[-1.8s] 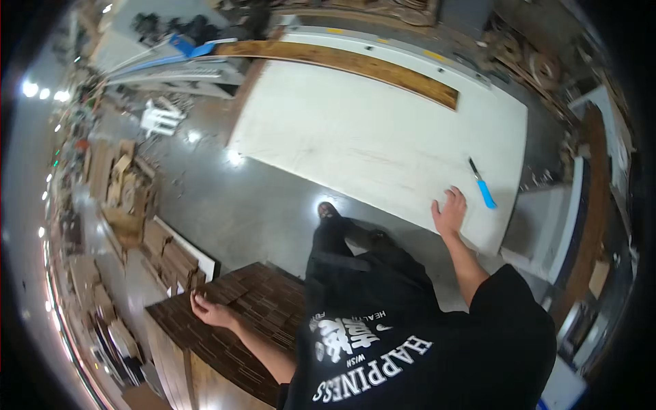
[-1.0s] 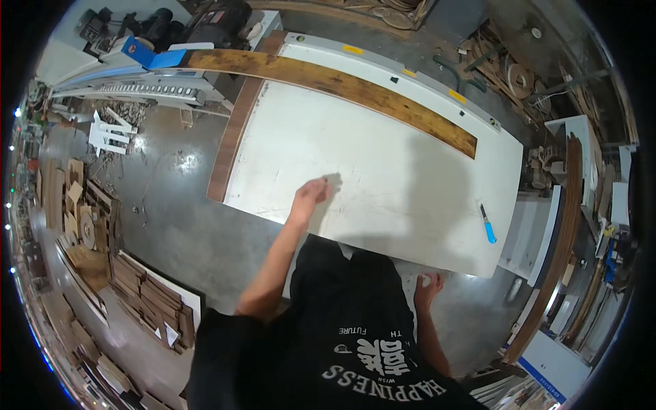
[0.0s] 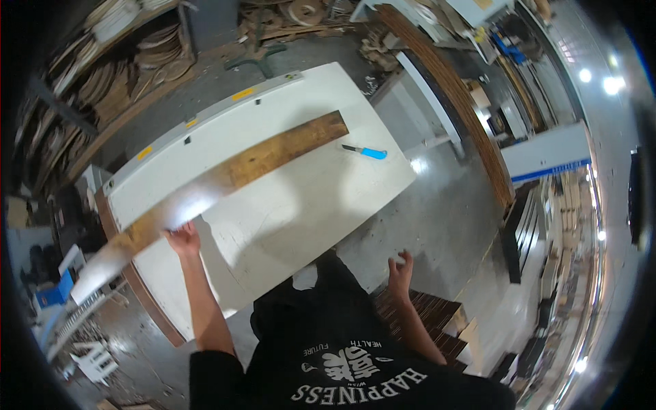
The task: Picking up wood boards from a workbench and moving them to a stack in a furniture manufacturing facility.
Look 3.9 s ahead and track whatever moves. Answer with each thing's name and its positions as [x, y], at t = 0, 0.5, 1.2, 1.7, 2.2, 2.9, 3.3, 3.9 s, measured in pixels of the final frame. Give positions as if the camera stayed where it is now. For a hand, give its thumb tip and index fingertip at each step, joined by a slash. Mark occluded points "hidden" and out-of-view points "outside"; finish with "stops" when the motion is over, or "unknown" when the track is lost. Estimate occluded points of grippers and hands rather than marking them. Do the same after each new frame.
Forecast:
long brown wood board: [203, 191] [280, 234] [280, 243] [251, 266] [264, 253] [282, 244] [281, 246] [274, 247]
left hand: [157, 230]/[166, 215] [194, 262]/[205, 242] [223, 262]/[235, 256] [231, 282]/[230, 282] [275, 256]/[263, 251] [268, 261]/[260, 256] [269, 260]/[259, 256] unknown
right hand: [391, 259]/[402, 250] [417, 185]/[419, 184] [406, 173]/[406, 169] [392, 172]/[392, 170] [399, 178]/[407, 166] [400, 176]/[398, 168] stops

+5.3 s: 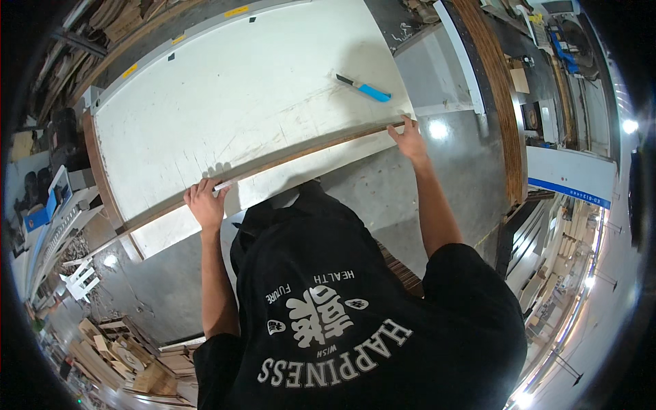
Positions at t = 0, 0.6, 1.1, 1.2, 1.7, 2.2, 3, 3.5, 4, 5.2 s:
long brown wood board: [246, 174] [245, 173] [246, 174] [246, 175] [246, 173] [251, 169] [265, 171] [267, 168] [275, 166] [279, 163]
blue-handled knife: [364, 88] [364, 88] [364, 88] [364, 88] [364, 88] [364, 88] [364, 88] [364, 88] [361, 87] [421, 143]
left hand: [227, 188]/[217, 181] [228, 186]/[217, 181] [228, 188]/[217, 181] [228, 188]/[217, 182] [228, 187]/[216, 182] [191, 189]/[170, 195] [214, 197]/[221, 196] [227, 195]/[239, 195] [262, 187]/[252, 186] [267, 187]/[251, 158]
right hand: [392, 128]/[404, 117] [391, 127]/[405, 115] [384, 132]/[406, 116] [384, 131]/[405, 117] [382, 131]/[404, 117] [383, 130]/[401, 117] [406, 131]/[414, 128] [410, 126]/[423, 127] [366, 97]/[374, 83] [413, 140]/[415, 130]

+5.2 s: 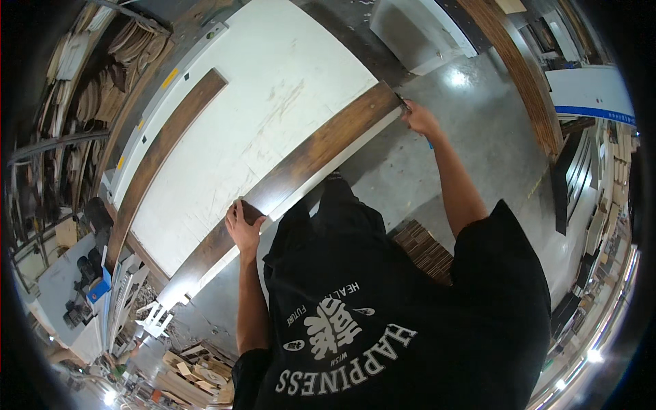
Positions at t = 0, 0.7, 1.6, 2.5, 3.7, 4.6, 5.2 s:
long brown wood board: [273, 190] [275, 188] [266, 193] [198, 259] [259, 184] stops
long brown wood board: [154, 159] [154, 159] [154, 159] [154, 159] [173, 159] [265, 205] [269, 198]
blue-handled knife: [414, 117] [416, 118] [411, 103] [323, 86] stops
left hand: [264, 219]/[239, 199] [263, 219]/[238, 199] [263, 220]/[238, 201] [248, 210]/[230, 199] [142, 209]/[148, 198] [180, 256]/[187, 236] [200, 258]/[204, 247]
right hand: [404, 116]/[404, 102] [406, 113]/[403, 100] [407, 99]/[404, 90] [315, 123]/[311, 102] [351, 199]/[356, 187] [397, 128]/[395, 126] [382, 122]/[381, 130]

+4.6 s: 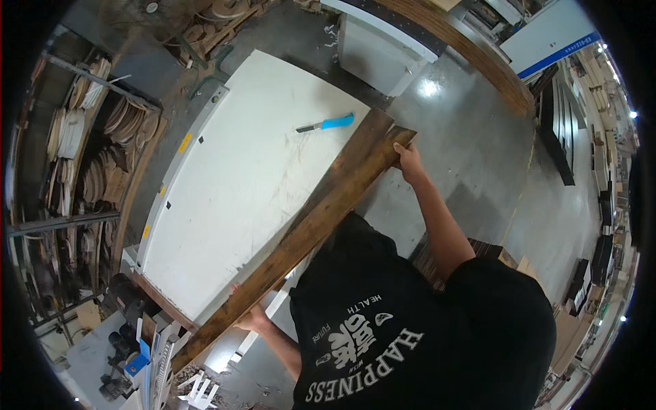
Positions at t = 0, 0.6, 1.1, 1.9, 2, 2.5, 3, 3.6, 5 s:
long brown wood board: [302, 241] [303, 236] [309, 246] [302, 233] [301, 232] [308, 224] [300, 241] [273, 280] [273, 280]
long brown wood board: hidden [157, 284] [157, 284] [157, 284] [157, 284] [157, 284] [157, 284] [157, 284] [186, 237]
blue-handled knife: [326, 124] [326, 124] [326, 124] [326, 124] [326, 124] [326, 124] [322, 126] [318, 163] [355, 245]
left hand: [225, 313]/[228, 292] [246, 313]/[247, 301] [258, 312]/[266, 308] [266, 278]/[248, 276] [263, 278]/[249, 276] [255, 276]/[251, 281] [262, 277]/[258, 280] [236, 268]/[240, 265] [174, 271]/[178, 264]
right hand: [396, 141]/[393, 140] [381, 141]/[382, 149] [381, 129]/[391, 139] [354, 149]/[367, 127] [353, 151]/[367, 125] [350, 146]/[363, 121] [329, 139]/[333, 113] [314, 151]/[312, 157] [354, 248]/[360, 247]

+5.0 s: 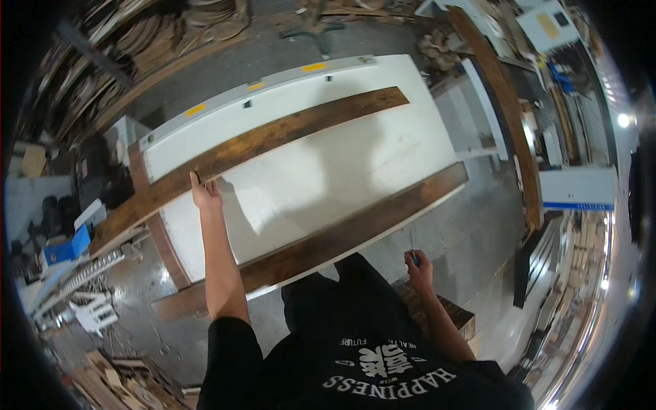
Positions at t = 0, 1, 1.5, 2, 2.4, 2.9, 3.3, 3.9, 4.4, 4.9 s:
long brown wood board: [323, 247] [323, 247] [323, 247] [257, 272] [285, 261] [271, 268] [274, 271] [254, 279] [247, 282] [248, 282]
long brown wood board: [241, 148] [215, 212] stops
blue-handled knife: [414, 252] [394, 216] [302, 253] [156, 295] [162, 289] [163, 283] [166, 301] [163, 304] [163, 305] [168, 301]
left hand: [190, 173]/[197, 169] [335, 230]/[325, 219] [308, 259]/[293, 249] [158, 293]/[149, 287] [171, 293]/[171, 293] [170, 292]/[163, 280] [165, 306]/[171, 295] [160, 307]/[168, 302] [160, 306]/[169, 304] [164, 304]/[173, 302]
right hand: [407, 255]/[408, 257] [395, 209]/[382, 206] [305, 257]/[296, 245] [241, 312]/[238, 296] [273, 321]/[275, 311] [258, 355]/[261, 349] [188, 318]/[198, 312] [184, 312]/[193, 313] stops

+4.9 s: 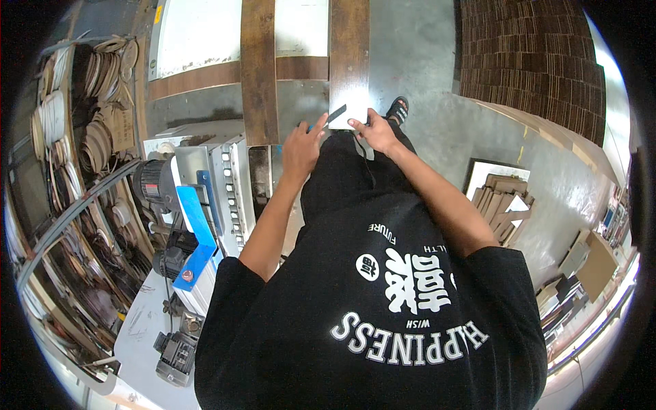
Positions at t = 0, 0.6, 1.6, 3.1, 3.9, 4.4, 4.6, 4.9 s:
long brown wood board: [351, 20] [349, 24] [347, 11] [293, 15] stops
blue-handled knife: [322, 124] [324, 135] [322, 101] outside outside outside outside hidden
left hand: [323, 135]/[326, 116] [322, 145]/[325, 127] [323, 110]/[326, 93] outside outside outside outside unknown
right hand: [349, 120]/[358, 117] [349, 122]/[358, 115] [348, 122]/[359, 114] [463, 77]/[461, 82] [484, 27]/[480, 31] outside outside outside

